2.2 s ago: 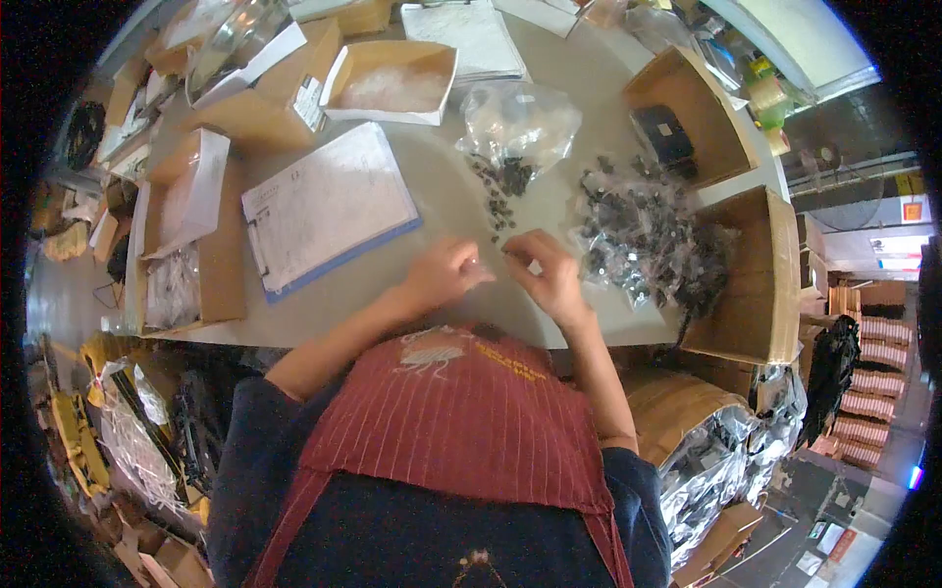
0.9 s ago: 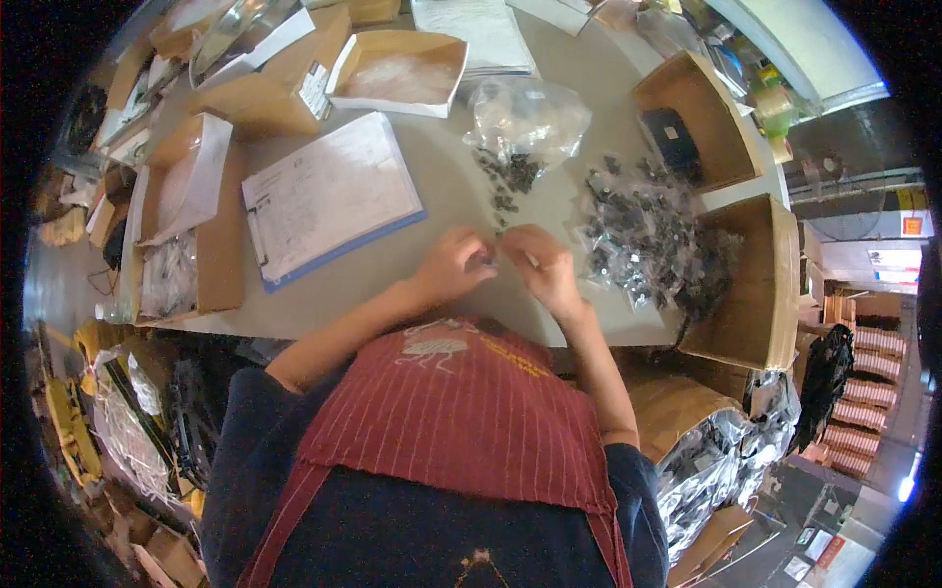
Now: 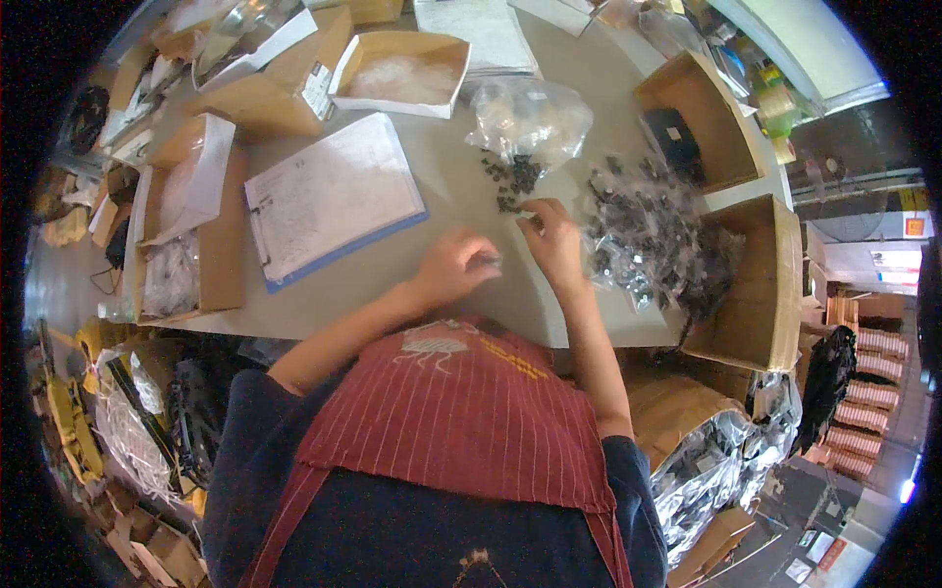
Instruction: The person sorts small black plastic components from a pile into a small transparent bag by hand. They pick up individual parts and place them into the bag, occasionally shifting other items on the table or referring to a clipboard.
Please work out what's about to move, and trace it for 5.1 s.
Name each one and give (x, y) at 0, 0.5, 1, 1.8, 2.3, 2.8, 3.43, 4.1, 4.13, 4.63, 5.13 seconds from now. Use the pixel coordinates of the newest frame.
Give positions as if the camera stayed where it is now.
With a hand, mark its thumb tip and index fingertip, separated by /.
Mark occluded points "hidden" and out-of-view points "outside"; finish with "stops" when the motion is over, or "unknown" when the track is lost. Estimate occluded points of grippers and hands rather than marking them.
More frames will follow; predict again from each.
small clear plastic bag: (487, 265) (486, 264) (486, 262) (487, 264) (485, 263) (522, 232) hidden hidden hidden hidden hidden
small clear plastic bag: hidden hidden hidden hidden hidden hidden (431, 72) (444, 174) (441, 189) (462, 251) (477, 260)
left hand: (495, 274)/(490, 254) (496, 272)/(491, 254) (495, 272)/(491, 253) (484, 264)/(481, 245) (475, 256)/(477, 247) (486, 179)/(482, 175) (432, 74)/(430, 69) (426, 171)/(432, 158) (429, 179)/(434, 168) (467, 242)/(459, 243) (486, 264)/(473, 259)
right hand: (523, 222)/(525, 209) (527, 237)/(527, 223) (541, 236)/(545, 223) (511, 270)/(510, 255) (496, 265)/(497, 254) (539, 235)/(544, 234) (542, 232)/(547, 216) (514, 271)/(527, 232) (519, 268)/(531, 230) (531, 243)/(527, 223) (528, 255)/(526, 246)

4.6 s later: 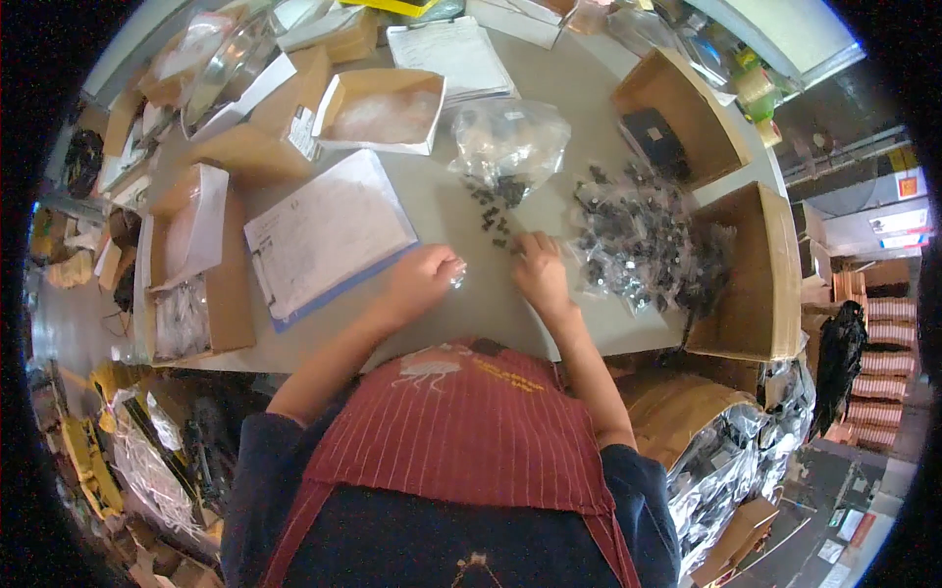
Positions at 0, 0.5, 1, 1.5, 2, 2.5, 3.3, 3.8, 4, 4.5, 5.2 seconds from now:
small clear plastic bag: (456, 275) (472, 282) (479, 280) (478, 282) (478, 279) (476, 278) (475, 280) (471, 281) (471, 275) (470, 283) (501, 260)
left hand: (459, 266)/(453, 267) (480, 285)/(468, 281) (480, 290)/(481, 268) (486, 291)/(479, 274) (483, 290)/(477, 270) (484, 288)/(477, 269) (481, 288)/(476, 274) (479, 291)/(475, 268) (472, 282)/(469, 266) (464, 279)/(461, 268) (482, 237)/(486, 232)
right hand: (523, 260)/(517, 241) (521, 272)/(518, 263) (500, 278)/(490, 263) (503, 243)/(507, 237) (508, 243)/(511, 230) (497, 264)/(494, 251) (508, 242)/(507, 233) (492, 276)/(484, 260) (493, 279)/(488, 269) (479, 280)/(478, 271) (518, 267)/(518, 264)

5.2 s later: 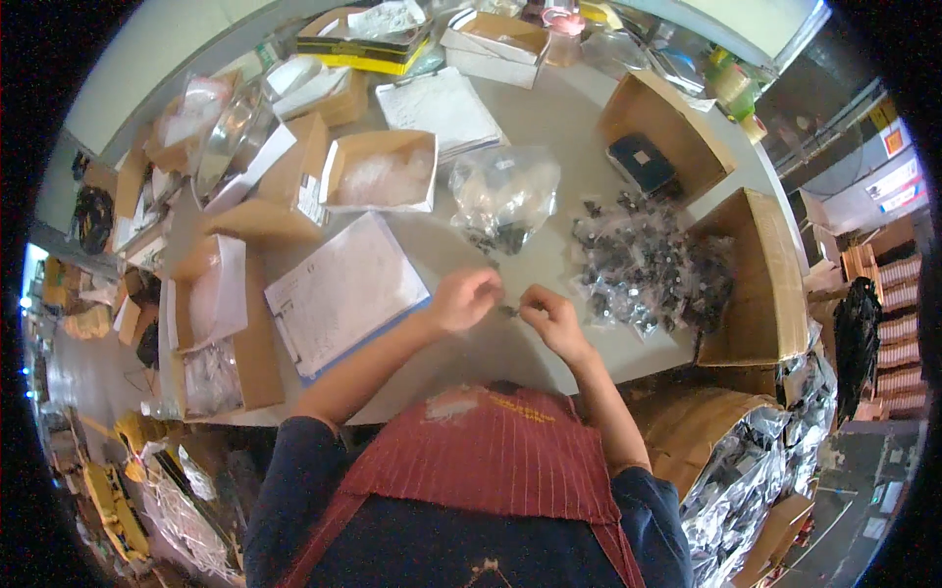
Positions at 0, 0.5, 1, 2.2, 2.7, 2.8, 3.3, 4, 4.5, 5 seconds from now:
small clear plastic bag: hidden (407, 165) (377, 168) (463, 329) (480, 330) (484, 330) (492, 332) (484, 332) stops
loose small black plastic parts: (487, 245) (487, 245) (487, 245) (515, 315) (516, 308) (516, 308) (515, 311) (513, 316) hidden hidden
left hand: (490, 288)/(492, 282) (412, 173)/(402, 166) (387, 170)/(387, 152) (465, 314)/(464, 310) (486, 326)/(478, 325) (491, 330)/(480, 325) (498, 339)/(496, 324) (490, 338)/(484, 324) stops
right hand: (526, 313)/(526, 310) (547, 318)/(545, 310) (518, 284)/(521, 255) (544, 316)/(534, 305) (543, 325)/(546, 317) (539, 328)/(540, 319) (516, 338)/(509, 325) (519, 322)/(520, 313) (513, 310)/(511, 300) (519, 261)/(520, 253)

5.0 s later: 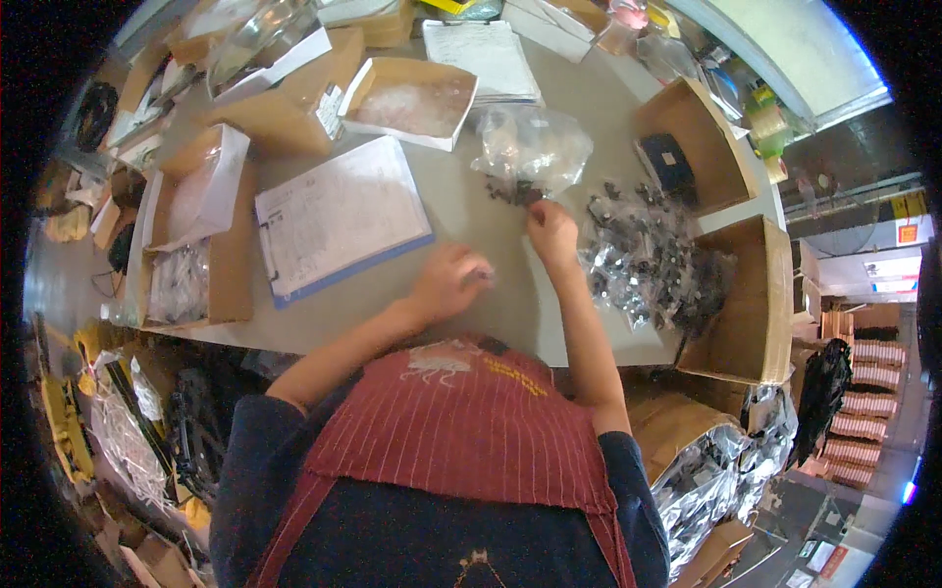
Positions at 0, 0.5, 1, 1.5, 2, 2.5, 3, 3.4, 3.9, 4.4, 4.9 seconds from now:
small clear plastic bag: (481, 276) (479, 275) (476, 271) (481, 274) (476, 271) (479, 281) (483, 279) (598, 257) hidden hidden hidden
left hand: (487, 284)/(485, 271) (490, 279)/(483, 262) (483, 279)/(483, 265) (489, 280)/(485, 265) (482, 283)/(479, 262) (472, 274)/(471, 267) (474, 267)/(475, 259) (448, 118)/(445, 108) (419, 99)/(416, 107) (406, 103)/(412, 88) (402, 98)/(401, 96)
right hand: (529, 219)/(532, 212) (506, 251)/(502, 237) (529, 209)/(527, 204) (521, 220)/(518, 210) (504, 270)/(497, 256) (494, 274)/(495, 267) (498, 284)/(499, 277) (601, 262)/(597, 263) (567, 267)/(566, 258) (528, 255)/(540, 235) (529, 268)/(544, 247)

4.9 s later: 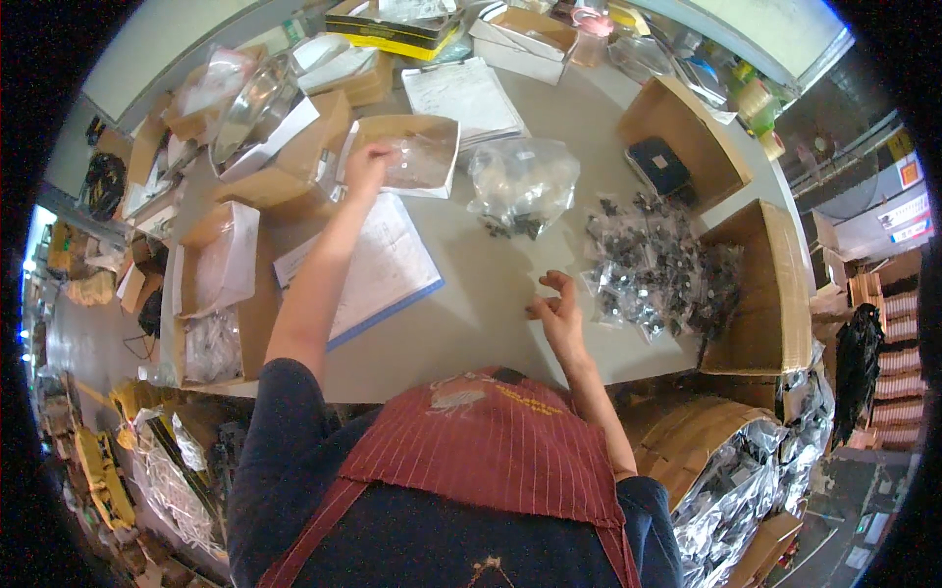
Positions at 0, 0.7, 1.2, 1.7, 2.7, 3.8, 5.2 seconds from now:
small clear plastic bag: (400, 153) (396, 157) (483, 246) (463, 292) (467, 308) (497, 316) (504, 320)
loose small black plastic parts: hidden hidden hidden (507, 225) (524, 262) (517, 270) (517, 270)
left hand: (393, 154)/(391, 152) (400, 158)/(398, 146) (490, 261)/(491, 232) (453, 278)/(458, 275) (468, 301)/(473, 294) (507, 322)/(494, 309) (509, 329)/(507, 313)
right hand: (537, 299)/(549, 275) (531, 302)/(545, 275) (501, 263)/(504, 246) (495, 233)/(515, 201) (515, 303)/(518, 274) (556, 321)/(560, 294) (531, 312)/(531, 302)

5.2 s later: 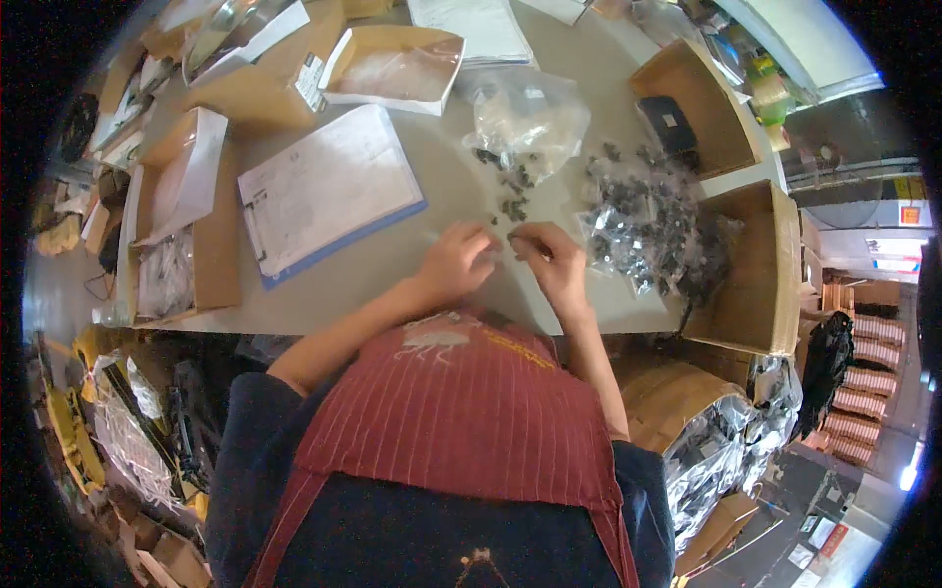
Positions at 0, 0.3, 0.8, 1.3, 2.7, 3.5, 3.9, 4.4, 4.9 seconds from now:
small clear plastic bag: (487, 253) (487, 256) (488, 258) (488, 255) (485, 256) (606, 222) hidden hidden hidden
small clear plastic bag: hidden hidden hidden hidden hidden hidden hidden (406, 83) (471, 249)
left hand: (491, 263)/(492, 246) (493, 265)/(495, 247) (494, 267)/(493, 250) (496, 265)/(492, 247) (480, 251)/(481, 244) (441, 129)/(439, 120) (417, 91)/(411, 87) (422, 90)/(421, 92) (466, 246)/(468, 250)
right hand: (519, 247)/(520, 236) (526, 242)/(527, 225) (530, 227)/(534, 215) (520, 223)/(527, 209) (500, 256)/(503, 243) (597, 233)/(589, 235) (539, 268)/(538, 264) (542, 244)/(549, 226) (485, 267)/(483, 254)

